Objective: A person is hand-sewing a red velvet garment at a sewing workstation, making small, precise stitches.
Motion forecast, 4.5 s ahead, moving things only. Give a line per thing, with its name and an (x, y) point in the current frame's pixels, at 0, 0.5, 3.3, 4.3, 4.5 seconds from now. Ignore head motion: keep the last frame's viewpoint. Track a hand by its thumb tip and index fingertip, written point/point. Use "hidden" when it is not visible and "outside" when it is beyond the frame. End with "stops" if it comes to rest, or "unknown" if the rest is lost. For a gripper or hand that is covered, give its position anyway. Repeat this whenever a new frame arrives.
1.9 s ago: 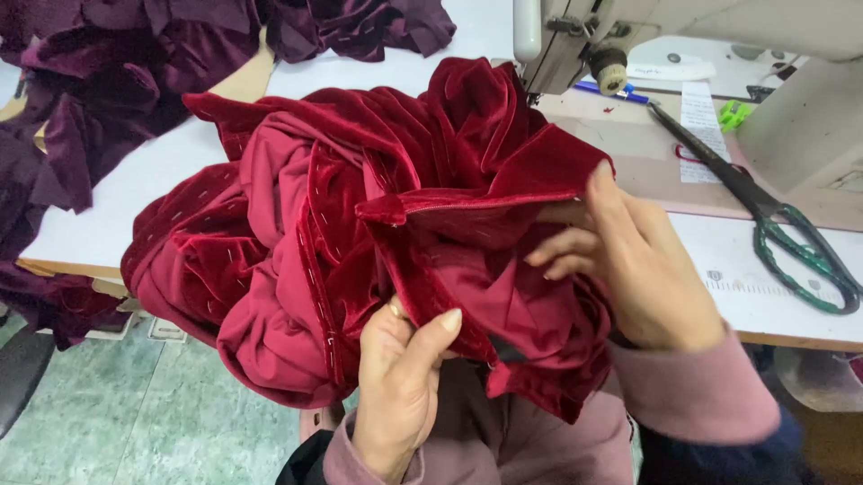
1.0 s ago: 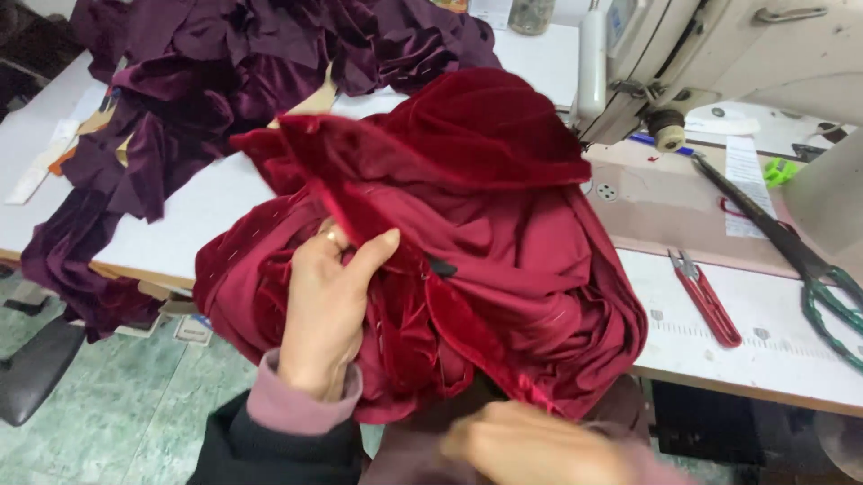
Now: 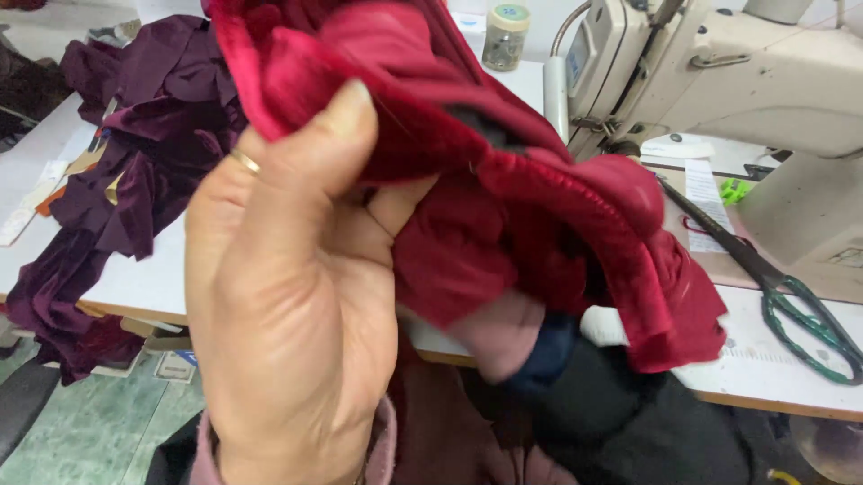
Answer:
red velvet garment: (479, 175) (458, 222) (429, 250) (428, 245) (431, 242)
left hand: (355, 115)/(377, 87) (420, 268)/(423, 262) (446, 354)/(446, 351) (451, 350)/(451, 340) (455, 351)/(457, 339)

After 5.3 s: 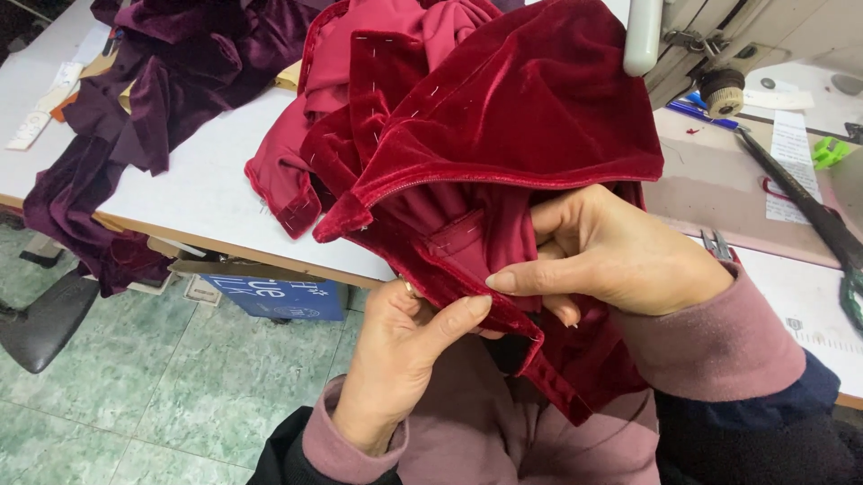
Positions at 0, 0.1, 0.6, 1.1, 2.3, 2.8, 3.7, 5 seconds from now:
red velvet garment: (465, 168) (465, 168) (470, 166) (476, 166) (474, 170) (479, 170) (486, 179) (482, 183)
left hand: (488, 299)/(500, 291) (487, 299)/(499, 292) (487, 301)/(494, 308) (491, 299)/(493, 301) (488, 298)/(486, 311) (492, 304)/(491, 303) (488, 309)/(484, 314) (476, 304)/(474, 312)
right hand: (493, 286)/(511, 297) (494, 287)/(512, 298) (494, 287)/(515, 296) (500, 289)/(530, 299) (502, 300)/(484, 289) (518, 299)/(490, 276) (542, 402)/(527, 386) (554, 375)/(552, 380)

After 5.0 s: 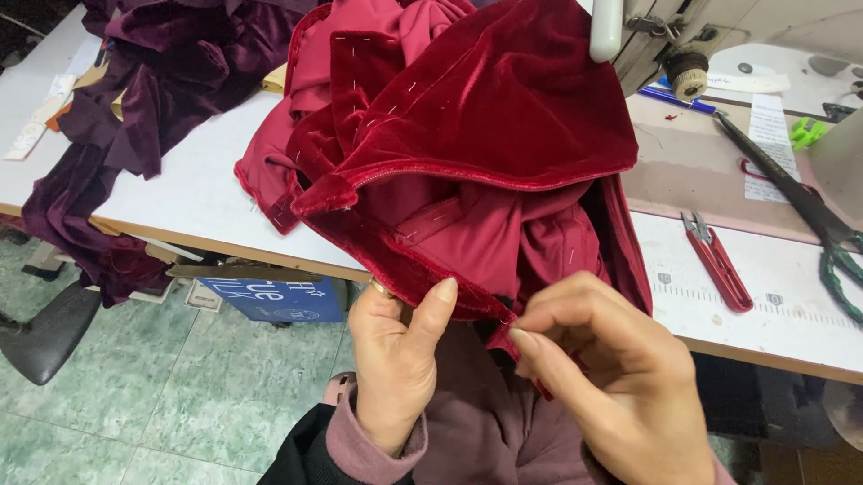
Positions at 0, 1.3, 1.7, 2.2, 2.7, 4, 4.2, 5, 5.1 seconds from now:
right hand: (519, 341)/(518, 346) (563, 351)/(563, 346) (506, 352)/(503, 355) (505, 319)/(495, 315) stops

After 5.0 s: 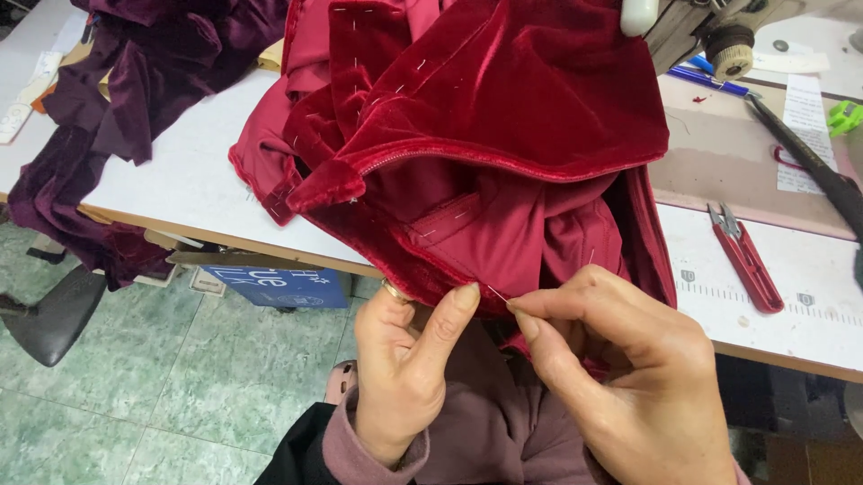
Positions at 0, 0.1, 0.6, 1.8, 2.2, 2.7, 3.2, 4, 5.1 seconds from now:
left hand: (472, 289)/(471, 296) (471, 291)/(471, 297) (469, 289)/(472, 298) (468, 291)/(473, 298) (472, 292)/(469, 302) (472, 293)/(479, 300) (472, 293)/(478, 297) (473, 293)/(481, 295) (480, 298)/(490, 302)

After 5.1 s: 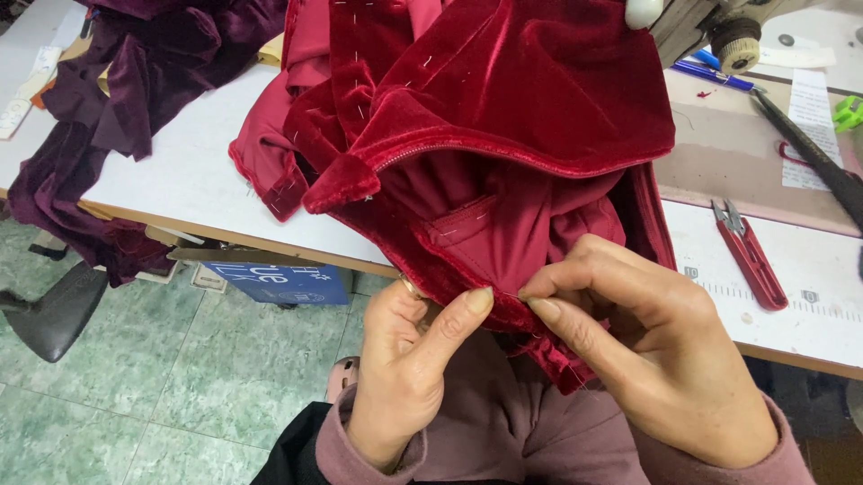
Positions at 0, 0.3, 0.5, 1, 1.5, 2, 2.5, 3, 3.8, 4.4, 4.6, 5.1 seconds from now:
sewing needle with thread: (510, 296) (509, 295) (510, 294) (513, 298) (480, 293) hidden hidden hidden (506, 291) stops
left hand: (484, 293)/(494, 297) (485, 292)/(496, 291) (487, 293)/(497, 296) (490, 299)/(499, 293) (486, 294)/(491, 286) (479, 280)/(480, 279) (479, 283)/(471, 295) (479, 285)/(478, 282) stops
right hand: (535, 307)/(525, 309) (543, 306)/(522, 301) (539, 303)/(528, 302) (533, 301)/(531, 309) (510, 303)/(507, 287) (607, 256)/(605, 258) (611, 282)/(611, 282) (554, 307)/(545, 297) (529, 317)/(521, 321) (529, 316)/(521, 320) (527, 316)/(518, 317) (531, 314)/(535, 299)

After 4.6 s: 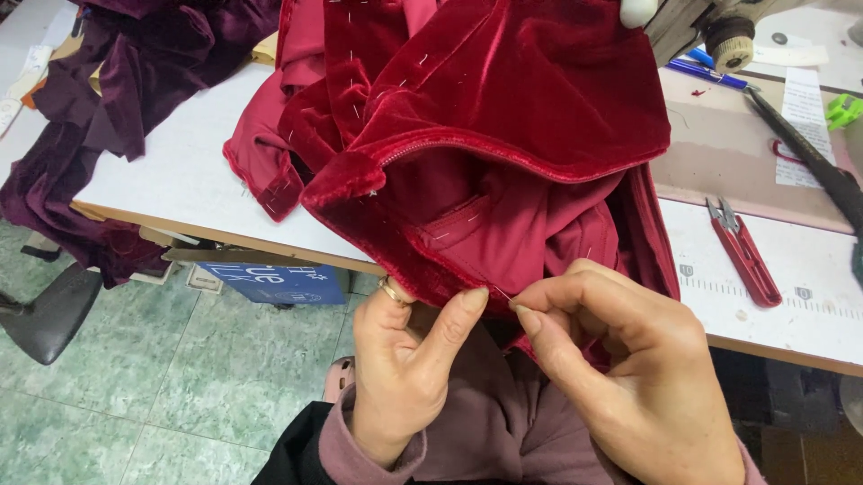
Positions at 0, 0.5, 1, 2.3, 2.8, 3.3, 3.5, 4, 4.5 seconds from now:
left hand: (478, 294)/(474, 284) (479, 292)/(480, 283) (472, 294)/(478, 285) (491, 294)/(492, 286) (492, 294)/(494, 283) (488, 292)/(495, 284) (489, 294)/(495, 283) (482, 290)/(493, 280) (485, 290)/(491, 289)
right hand: (524, 318)/(515, 319) (527, 317)/(532, 301) (485, 275)/(472, 262) (502, 292)/(503, 294) (503, 294)/(500, 297) (495, 296)/(502, 299) (496, 299)/(506, 299) (498, 291)/(502, 295) (493, 291)/(505, 298)

